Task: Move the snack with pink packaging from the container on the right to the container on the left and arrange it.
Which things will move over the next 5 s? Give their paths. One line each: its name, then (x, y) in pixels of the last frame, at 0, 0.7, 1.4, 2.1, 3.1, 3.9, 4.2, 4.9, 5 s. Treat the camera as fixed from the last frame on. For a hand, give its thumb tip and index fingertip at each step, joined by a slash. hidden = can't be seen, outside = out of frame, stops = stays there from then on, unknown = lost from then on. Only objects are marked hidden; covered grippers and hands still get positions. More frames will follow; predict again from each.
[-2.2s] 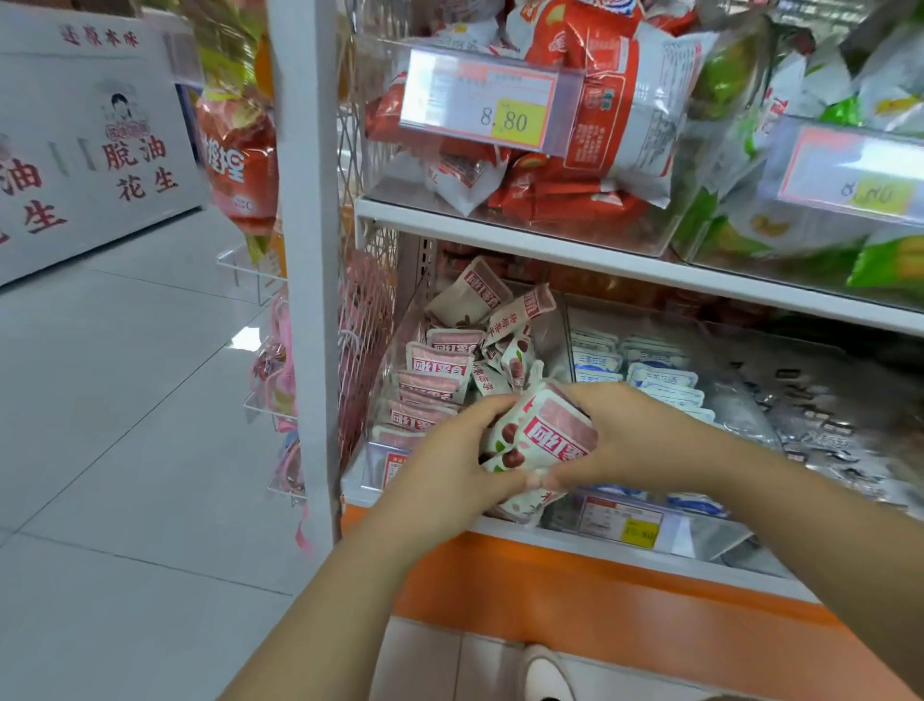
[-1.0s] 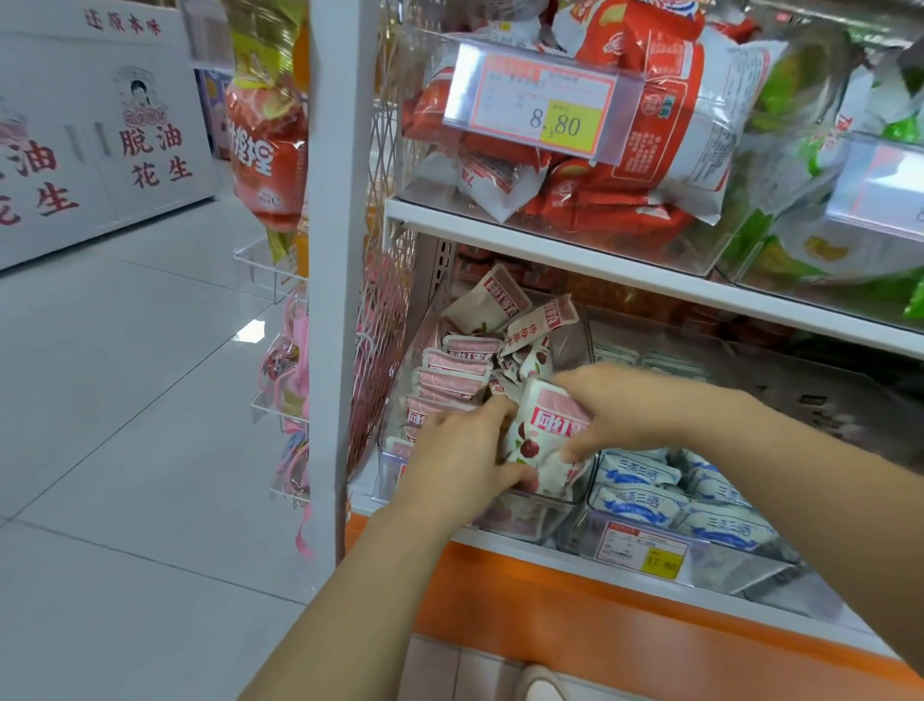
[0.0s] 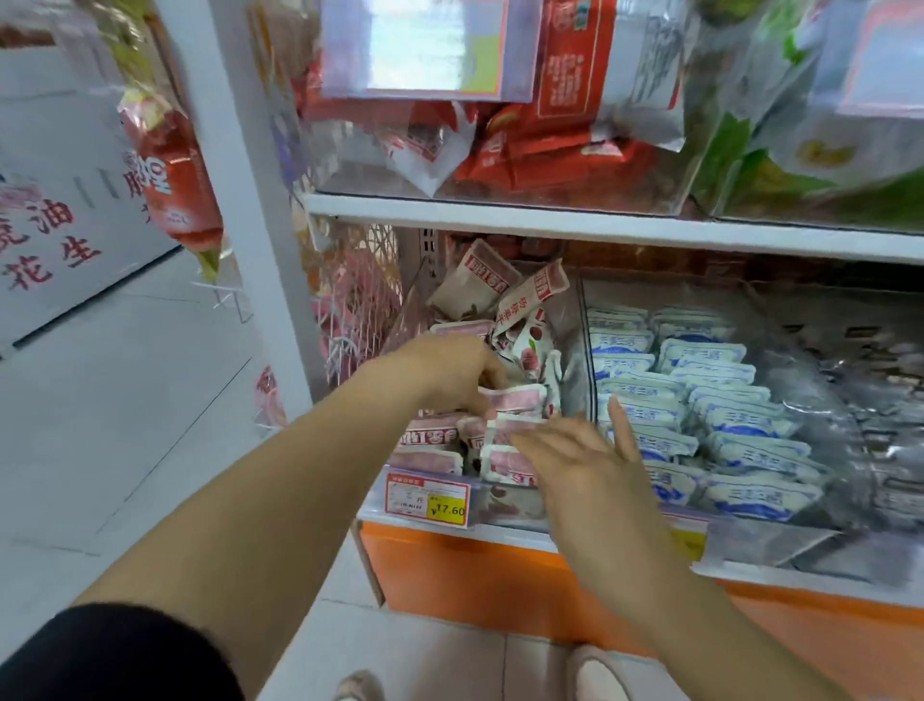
stack of pink bayberry snack packets: hidden hidden (539, 353) (556, 325) (654, 363) (652, 354) (681, 357) (659, 365) (650, 363)
pink and white snack packet: hidden hidden hidden hidden hidden hidden (548, 341) (541, 334) (545, 311)
left hand: (493, 407)/(505, 386) (526, 417)/(530, 421) (555, 381)/(534, 388) (527, 318)/(545, 317) (537, 345)/(536, 352) (596, 333)/(605, 351) (518, 346)/(521, 345) (523, 305)/(511, 311) (520, 297)/(508, 302)
right hand: (553, 489)/(509, 442) (525, 493)/(499, 464) (654, 340)/(641, 326) (562, 383)/(583, 297) (707, 337)/(687, 341) (662, 311)/(656, 301) (701, 316)/(697, 321) (674, 318)/(663, 325) (666, 320)/(677, 327)

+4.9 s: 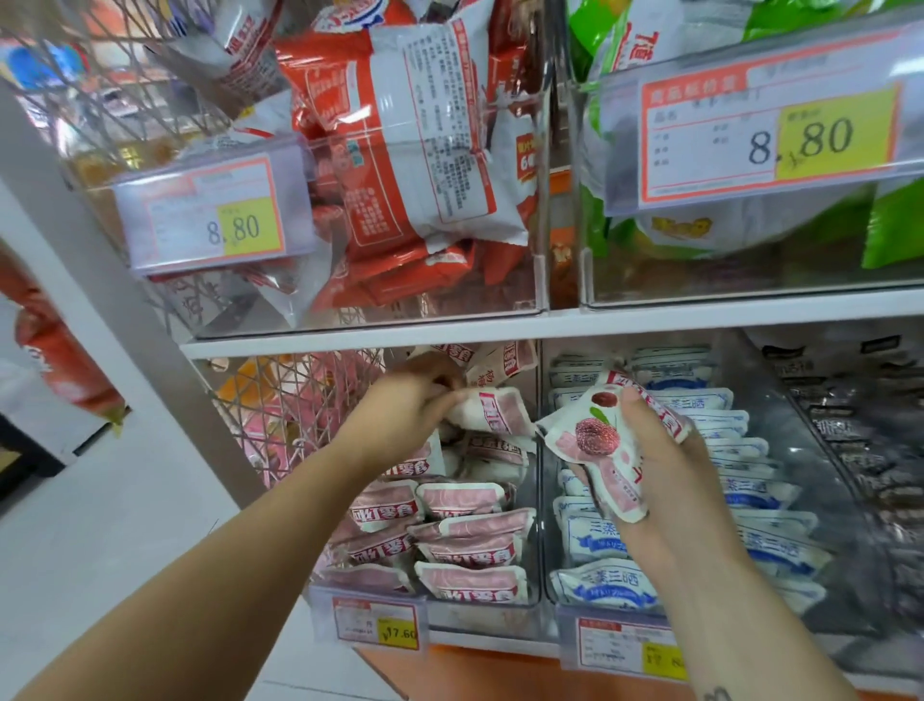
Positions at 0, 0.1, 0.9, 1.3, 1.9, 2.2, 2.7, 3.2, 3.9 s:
stack of pink bayberry snack packets: (614, 438) (605, 436) (626, 436) (637, 425) (625, 426) (636, 406) (618, 401) (625, 402) (567, 462)
pink and white snack packet: (491, 412) (485, 392) (537, 456) (571, 435) hidden hidden hidden hidden hidden
pink and white snack packet: hidden hidden hidden hidden (499, 454) (499, 454) (501, 451) (499, 426) (447, 462)
left hand: (465, 386)/(457, 392) (454, 382)/(446, 388) (540, 438)/(548, 409) (571, 401)/(579, 367) (502, 402)/(516, 357) (491, 421)/(496, 416) (498, 486)/(515, 444) (488, 418)/(494, 421) (449, 379)/(443, 451)
right hand: (614, 388)/(618, 388) (605, 392)/(635, 386) (603, 401)/(614, 389) (597, 402)/(583, 376) (584, 413)/(596, 385) (604, 381)/(624, 358) (591, 377)/(607, 356) (598, 378)/(605, 359) (559, 480)/(528, 422)

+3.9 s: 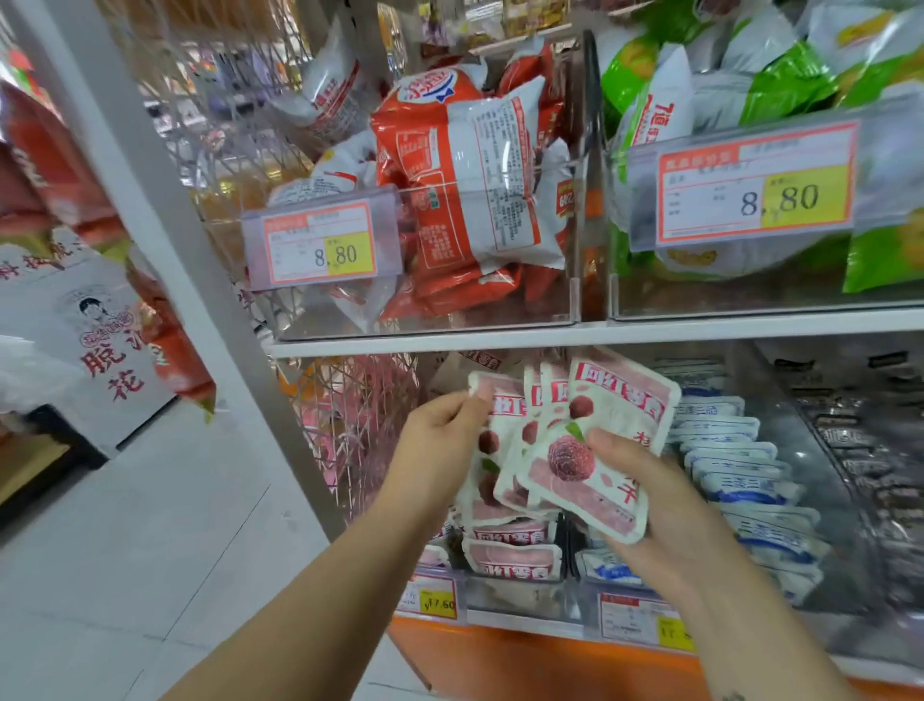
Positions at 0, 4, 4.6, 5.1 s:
stack of pink bayberry snack packets: (595, 445) (640, 408) (644, 406) hidden
left hand: (490, 379)/(482, 442) (518, 503)/(529, 484) (485, 424)/(487, 439) unknown
right hand: (590, 455)/(560, 415) (607, 391)/(620, 375) (603, 389)/(627, 368) unknown

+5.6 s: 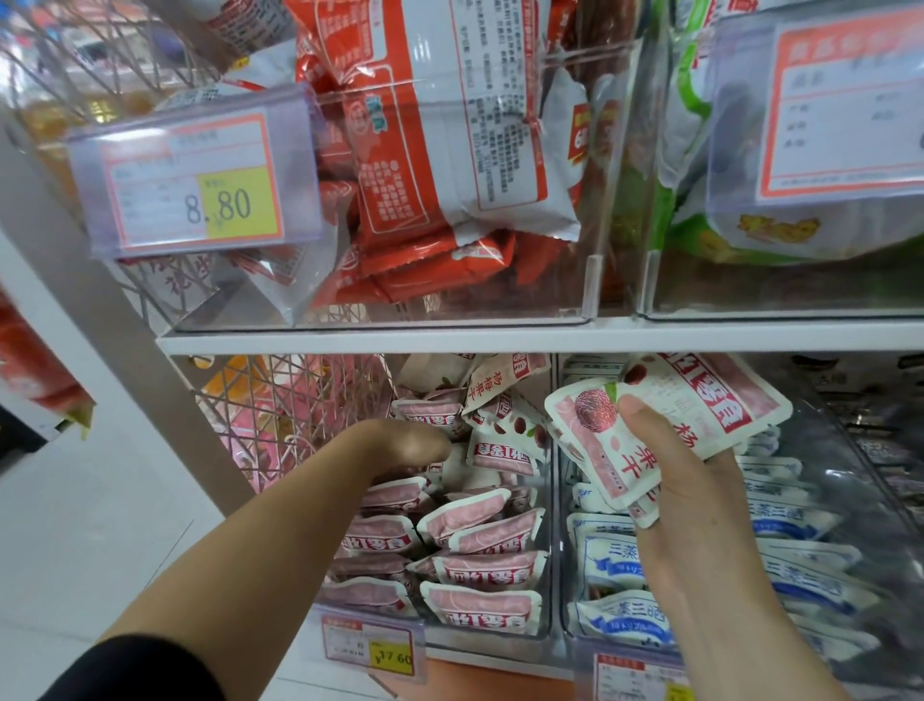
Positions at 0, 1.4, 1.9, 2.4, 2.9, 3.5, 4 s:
pink and white snack packet: (504, 460) (497, 478) (503, 482) (493, 473) stops

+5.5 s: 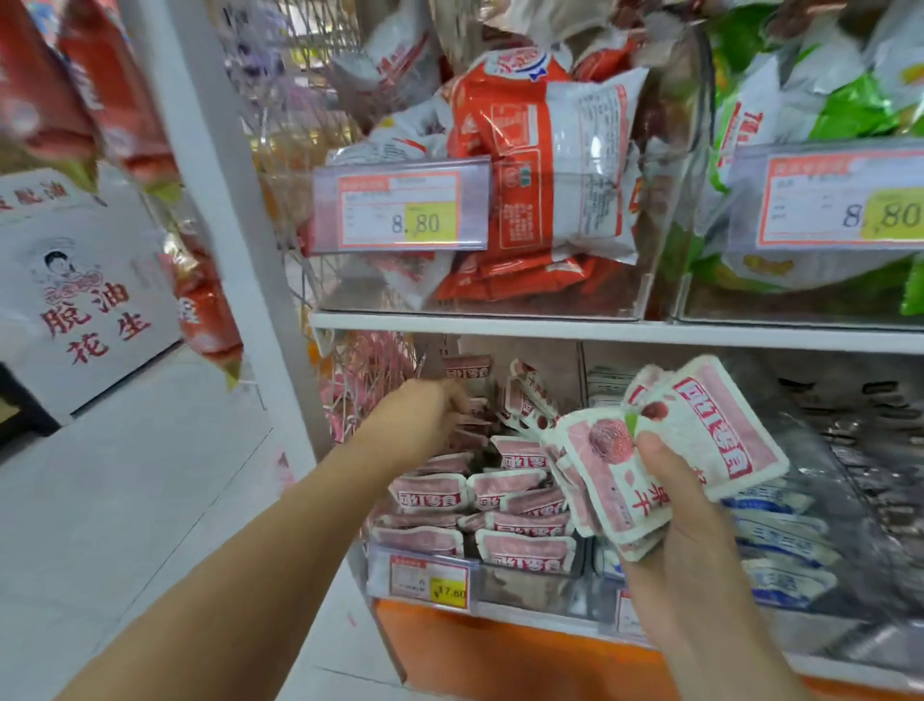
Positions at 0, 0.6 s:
stack of pink bayberry snack packets: (664, 451) (476, 535)
left hand: (453, 414)/(460, 416) (455, 560)/(465, 495)
right hand: (628, 443)/(639, 394) (423, 577)/(448, 490)

